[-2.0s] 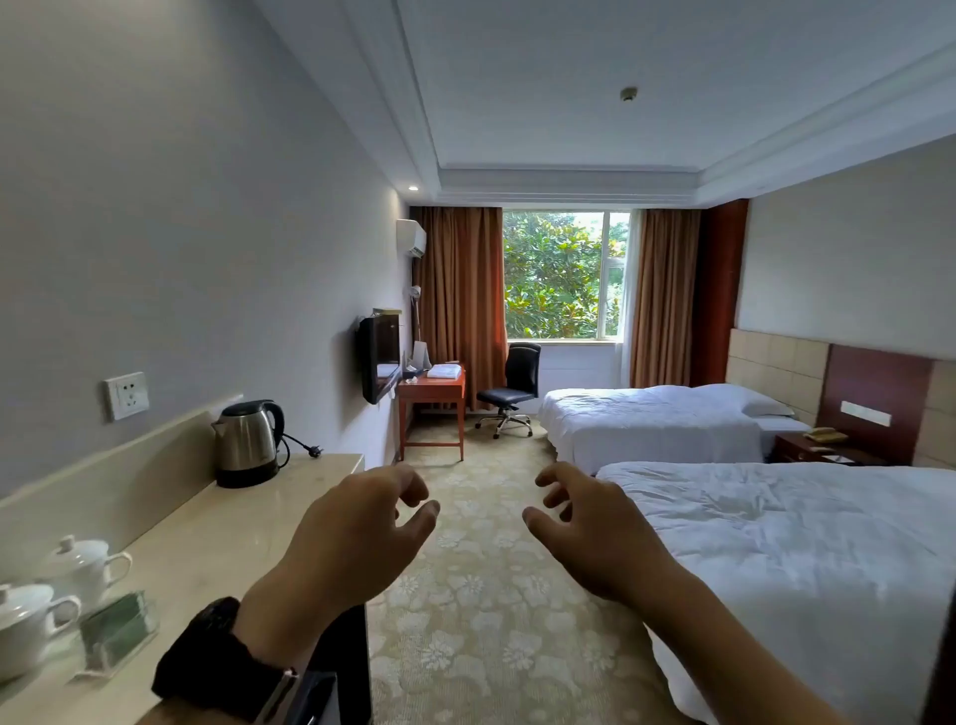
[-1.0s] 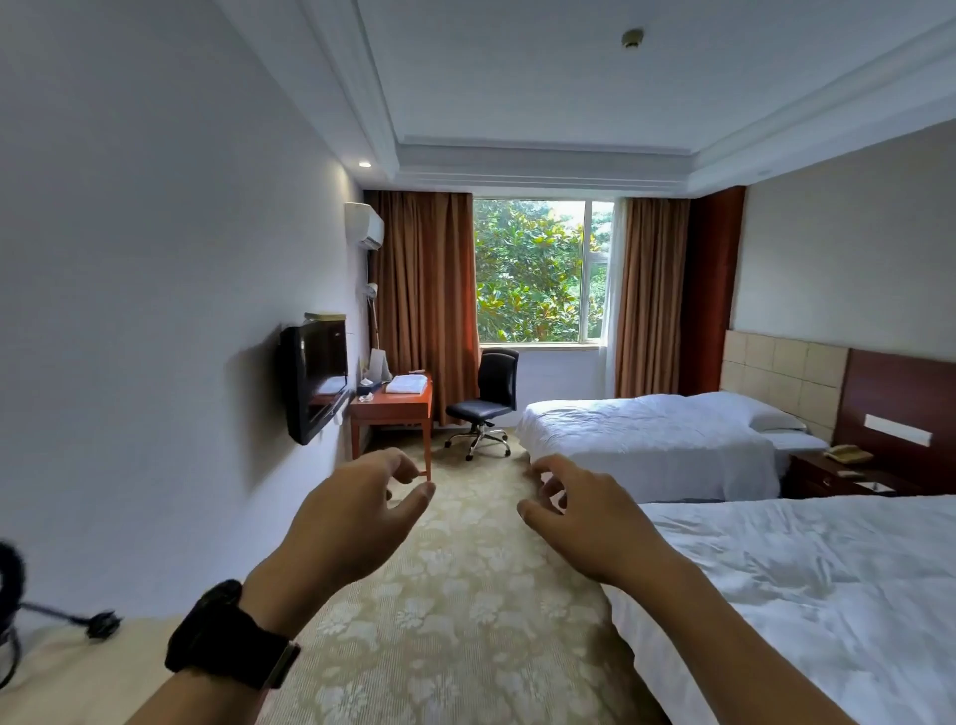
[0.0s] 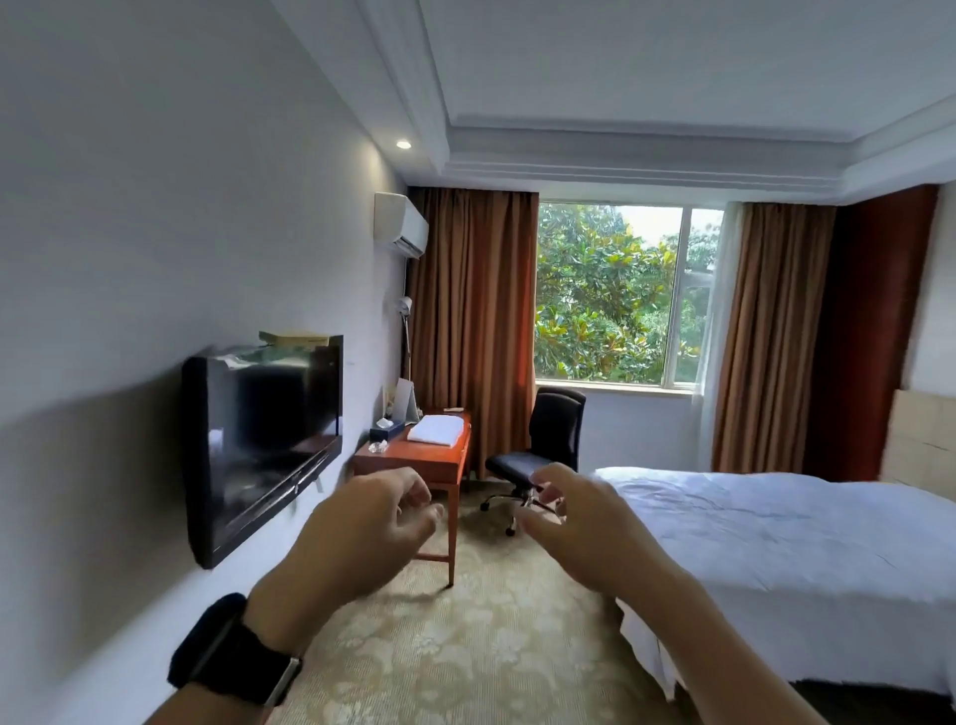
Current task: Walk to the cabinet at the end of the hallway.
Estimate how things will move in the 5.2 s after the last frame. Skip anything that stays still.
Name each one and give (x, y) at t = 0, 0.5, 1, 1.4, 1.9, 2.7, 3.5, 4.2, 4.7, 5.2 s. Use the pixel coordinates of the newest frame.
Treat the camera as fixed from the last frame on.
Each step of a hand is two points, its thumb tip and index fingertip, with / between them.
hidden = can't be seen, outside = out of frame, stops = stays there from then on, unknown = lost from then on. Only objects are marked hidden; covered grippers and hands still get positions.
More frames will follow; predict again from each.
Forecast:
left hand: (447, 510)/(438, 507) (496, 411)/(489, 411) (507, 373)/(502, 370) (503, 357)/(500, 357) (487, 355)/(484, 355) (422, 374)/(411, 371) (496, 413)/(504, 413) (586, 504)/(594, 499) unknown
right hand: (513, 514)/(523, 481) (524, 416)/(528, 405) (526, 374)/(529, 367) (525, 362)/(528, 358) (506, 357)/(508, 355) (418, 368)/(403, 362) (432, 407)/(429, 406) (467, 528)/(458, 527) unknown

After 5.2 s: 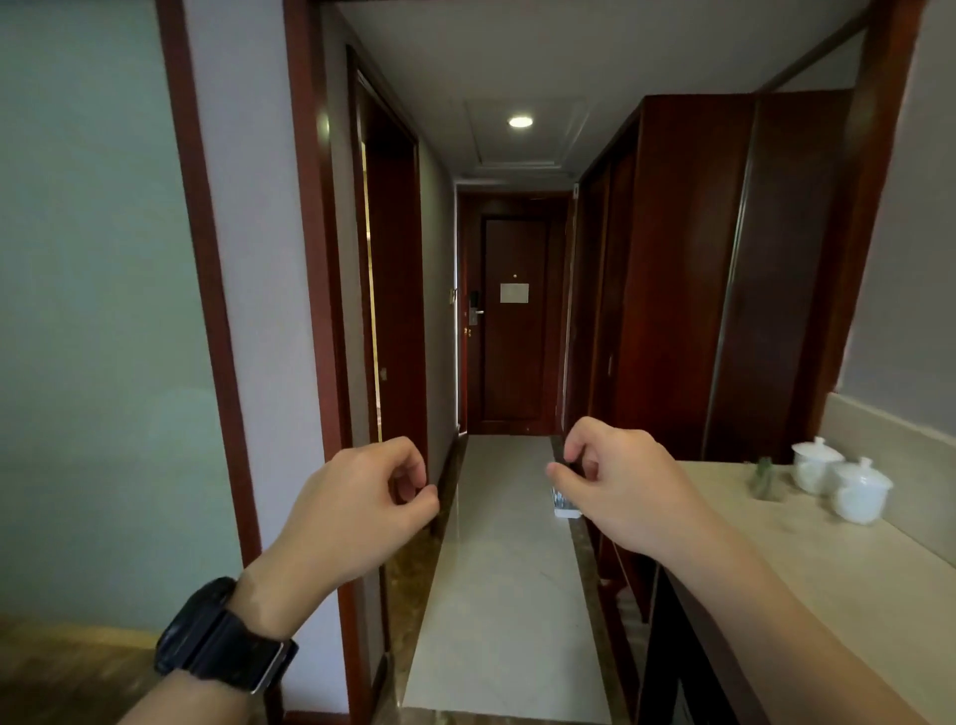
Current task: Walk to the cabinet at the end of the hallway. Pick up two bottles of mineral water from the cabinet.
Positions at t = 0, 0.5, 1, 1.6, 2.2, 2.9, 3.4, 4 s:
left hand: (440, 489)/(429, 493) (458, 354)/(452, 355) (502, 327)/(500, 327) (491, 307)/(487, 308) (498, 298)/(496, 299) (524, 312)/(522, 313) (543, 345)/(541, 345) (554, 458)/(556, 457)
right hand: (546, 462)/(564, 463) (509, 353)/(518, 354) (534, 324)/(539, 326) (513, 305)/(516, 307) (516, 300)/(519, 301) (538, 314)/(540, 315) (553, 348)/(555, 349) (564, 463)/(567, 465)

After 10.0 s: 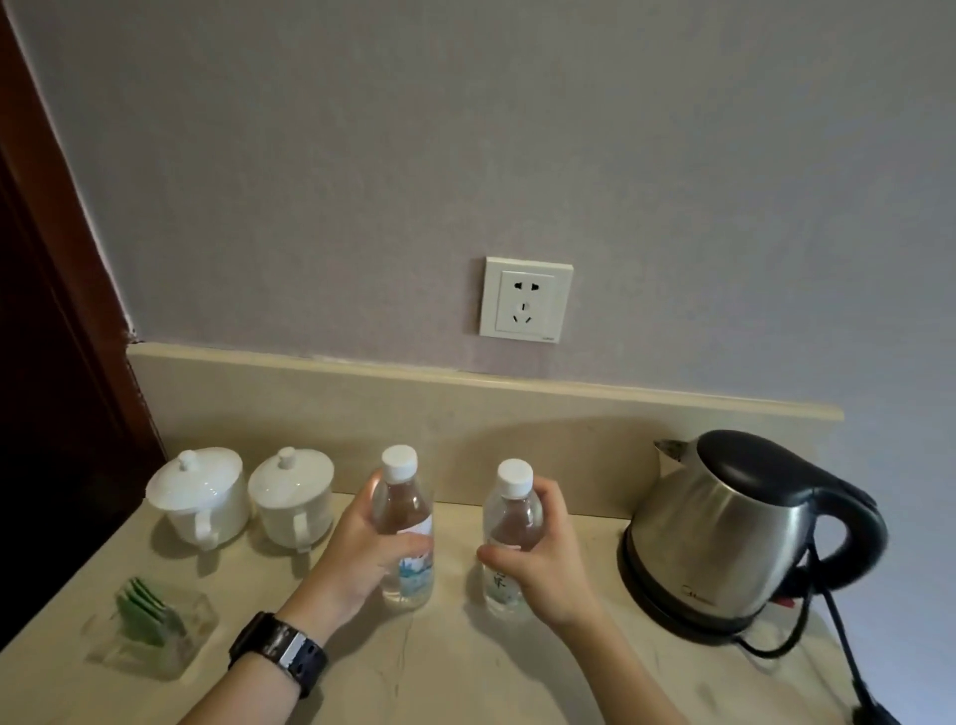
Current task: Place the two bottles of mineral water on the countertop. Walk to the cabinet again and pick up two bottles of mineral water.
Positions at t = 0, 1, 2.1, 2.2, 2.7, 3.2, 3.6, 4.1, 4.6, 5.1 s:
clear water bottle with white cap and 美好 label: (403, 531) (453, 484) (454, 478) (444, 492) stops
clear water bottle with white cap and 无界 label: (511, 541) (515, 492) (510, 480) (503, 500) stops
left hand: (430, 553)/(424, 496) (464, 532)/(460, 479) (458, 536)/(424, 470) (410, 540)/(384, 485) unknown
right hand: (485, 560)/(507, 495) (491, 547)/(510, 505) (479, 533)/(540, 505) (465, 537)/(526, 520) outside unknown

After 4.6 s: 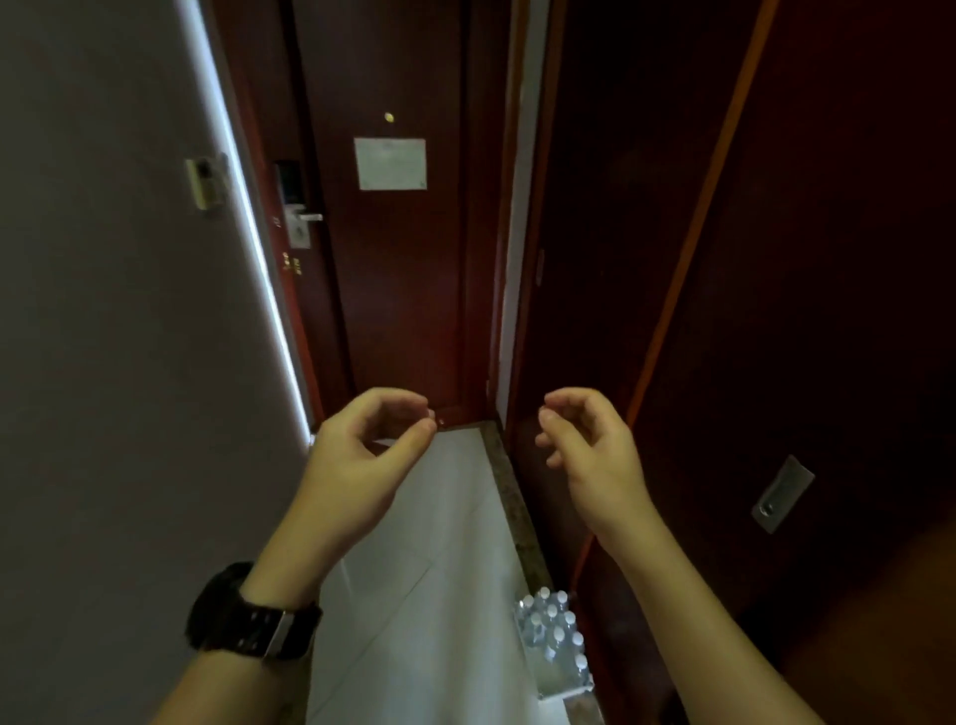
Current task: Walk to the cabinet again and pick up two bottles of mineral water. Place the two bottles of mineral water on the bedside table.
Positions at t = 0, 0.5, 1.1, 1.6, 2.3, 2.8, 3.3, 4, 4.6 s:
clear water bottle with white cap and 无界 label: hidden hidden (530, 612) (534, 628) (531, 574) (549, 468) (625, 355) hidden hidden
clear water bottle with white cap and 美好 label: hidden hidden (545, 622) (544, 634) (555, 588) (577, 472) (668, 370) hidden hidden
left hand: (429, 421)/(430, 405) (507, 421)/(509, 417) (537, 600)/(535, 593) (540, 631)/(534, 624) (532, 571)/(536, 566) (549, 448)/(564, 464) (637, 343)/(665, 374) unknown
right hand: (537, 413)/(542, 401) (572, 427)/(573, 420) (566, 593)/(569, 597) (536, 635)/(548, 630) (553, 591)/(567, 584) (589, 465)/(573, 477) (701, 372)/(680, 390) unknown

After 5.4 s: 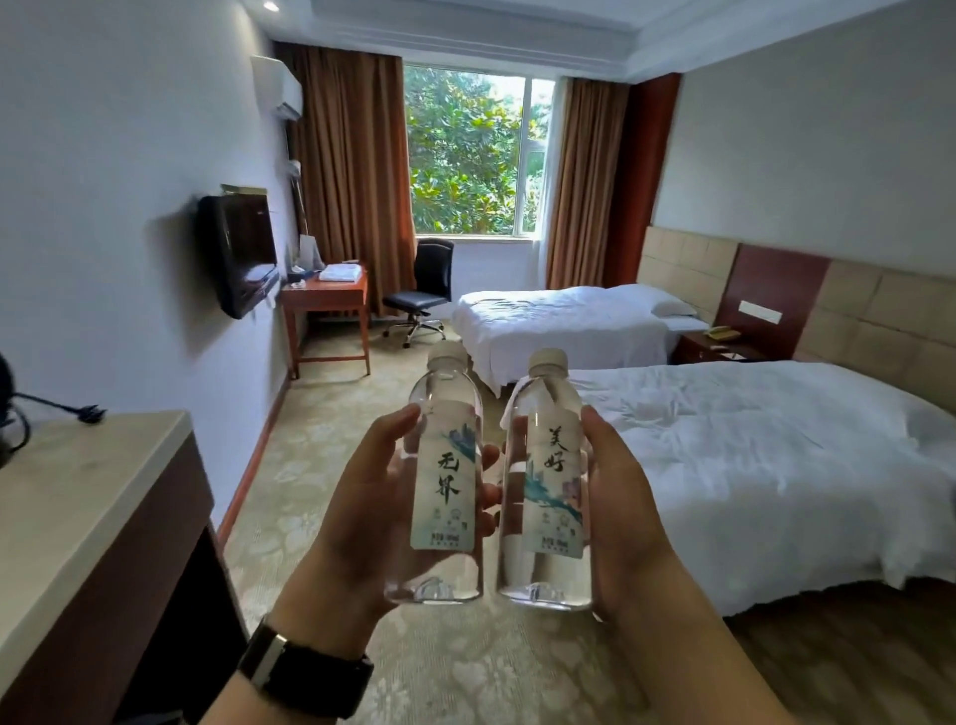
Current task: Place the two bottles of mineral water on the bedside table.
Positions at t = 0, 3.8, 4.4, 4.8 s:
clear water bottle with white cap and 无界 label: (442, 478) (606, 225) (670, 233) (702, 241)
clear water bottle with white cap and 美好 label: (545, 484) (614, 225) (685, 233) (714, 243)
left hand: (432, 418)/(492, 441) (603, 217)/(616, 229) (670, 225)/(681, 236) (704, 237)/(711, 244)
right hand: (568, 410)/(511, 438) (615, 218)/(619, 225) (687, 226)/(690, 231) (714, 239)/(718, 243)

